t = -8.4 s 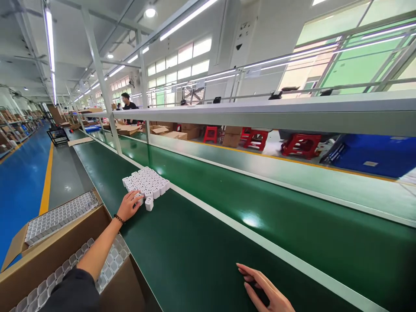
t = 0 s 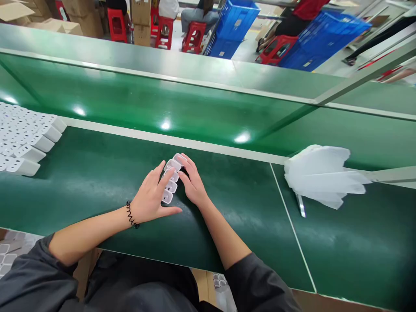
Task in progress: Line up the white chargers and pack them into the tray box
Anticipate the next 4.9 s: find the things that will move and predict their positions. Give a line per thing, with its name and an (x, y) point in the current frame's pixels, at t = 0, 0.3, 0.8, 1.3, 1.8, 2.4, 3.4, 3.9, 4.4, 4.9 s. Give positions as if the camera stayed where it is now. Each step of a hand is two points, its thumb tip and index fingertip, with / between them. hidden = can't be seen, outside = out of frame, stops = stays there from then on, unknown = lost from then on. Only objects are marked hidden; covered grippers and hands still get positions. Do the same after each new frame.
row of white chargers: (170, 185) (165, 184) (167, 185) (166, 188) (164, 190) (148, 186) (160, 196) (161, 190) stops
white charger: (178, 159) (180, 163) (186, 176) (187, 189) (184, 192) (177, 183) (183, 177) stops
white charger: hidden hidden hidden hidden hidden (180, 221) (180, 221) (180, 221) (184, 220) (202, 195)
left hand: (179, 210)/(174, 169) (166, 198)/(172, 166) (165, 206)/(166, 167) (168, 202)/(172, 174) (170, 201)/(168, 178) (150, 159)/(166, 174) (159, 172)/(170, 185) (170, 200)/(170, 171) (170, 224)/(178, 180) (159, 203)/(171, 176)
right hand: (181, 172)/(177, 158) (181, 175)/(175, 162) (177, 189)/(177, 164) (172, 198)/(171, 178) (171, 198)/(169, 184) (180, 181)/(176, 172) (159, 211)/(165, 181) (161, 208)/(164, 178) (181, 230)/(177, 213) (204, 199)/(189, 187)

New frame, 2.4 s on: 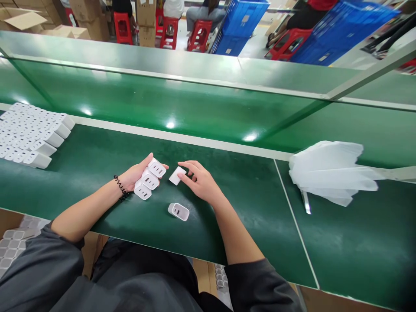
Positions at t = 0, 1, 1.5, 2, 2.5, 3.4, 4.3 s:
row of white chargers: (150, 179) (160, 187) (161, 181) (163, 178) (162, 181) (164, 175) (163, 175)
white charger: (177, 176) (182, 169) (182, 169) (182, 169) (182, 169) (180, 172) (192, 173)
white charger: (179, 211) (179, 211) (179, 211) (182, 208) (200, 186) (191, 181) (196, 185)
left hand: (152, 153)/(167, 168) (160, 165)/(171, 178) (169, 189)/(170, 163) (170, 213)/(178, 172) (160, 194)/(171, 169) (171, 187)/(174, 173) (167, 184)/(171, 172)
right hand: (180, 174)/(177, 166) (159, 201)/(164, 172) (161, 198)/(164, 170) (180, 220)/(177, 203) (203, 192)/(189, 180) (179, 183)/(180, 165) (192, 192)/(187, 164)

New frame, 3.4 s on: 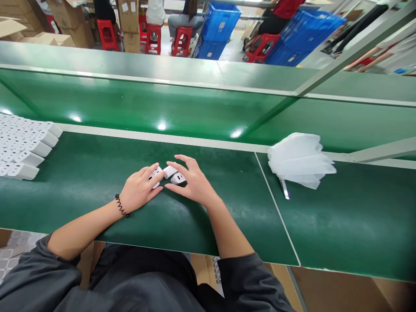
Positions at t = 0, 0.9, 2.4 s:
row of white chargers: (155, 176) (154, 176) (160, 187)
white charger: (169, 172) (180, 171) hidden
white charger: (178, 179) (183, 182) (174, 195)
left hand: (162, 187)/(164, 173) (158, 184)/(161, 172) (161, 197)/(161, 178)
right hand: (170, 182)/(169, 165) (182, 190)/(176, 164) (166, 206)/(162, 177)

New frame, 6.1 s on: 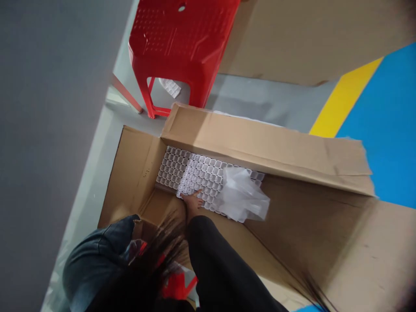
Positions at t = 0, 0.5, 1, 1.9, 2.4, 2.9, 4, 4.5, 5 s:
row of white chargers: (190, 197) (154, 264) hidden outside outside outside outside outside outside

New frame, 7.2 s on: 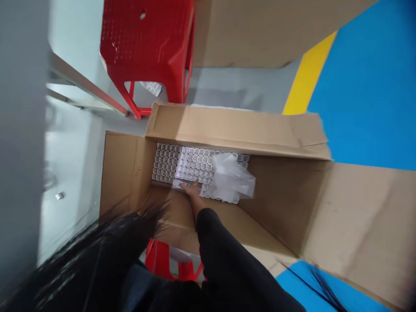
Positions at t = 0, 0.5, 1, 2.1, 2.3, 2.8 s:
row of white chargers: (187, 185) hidden outside outside outside outside

